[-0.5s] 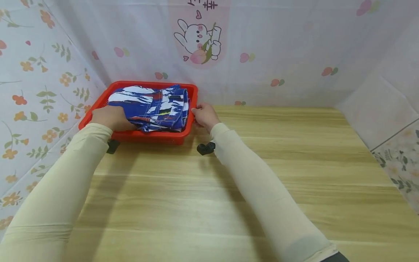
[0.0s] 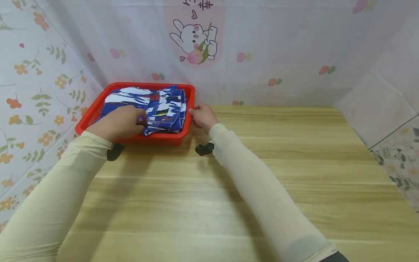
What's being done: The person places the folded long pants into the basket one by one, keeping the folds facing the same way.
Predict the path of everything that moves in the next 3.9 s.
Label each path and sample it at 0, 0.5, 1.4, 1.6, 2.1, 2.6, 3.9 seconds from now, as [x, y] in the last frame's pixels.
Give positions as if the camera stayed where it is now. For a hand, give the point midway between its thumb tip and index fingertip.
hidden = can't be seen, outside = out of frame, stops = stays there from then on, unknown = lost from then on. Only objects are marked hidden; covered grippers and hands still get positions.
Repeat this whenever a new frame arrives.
left hand: [145, 127] [149, 130] [156, 132] [158, 134] [162, 133] [114, 124] [133, 124]

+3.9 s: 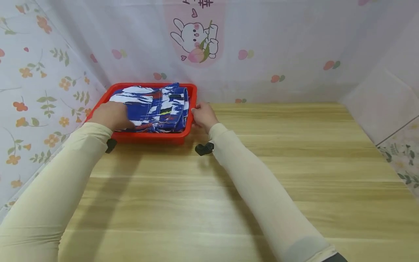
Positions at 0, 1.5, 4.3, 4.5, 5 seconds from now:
folded blue pants with white and red streaks: [145, 108] [127, 104] [128, 108] [129, 108] [137, 109]
left hand: [135, 125] [181, 102] [185, 96] [185, 99] [186, 102]

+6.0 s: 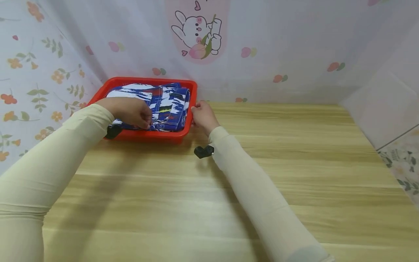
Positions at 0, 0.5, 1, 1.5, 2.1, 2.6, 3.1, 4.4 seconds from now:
left hand: [150, 129] [155, 133] [157, 134] [157, 133] [120, 116] [112, 124] [117, 121] unknown

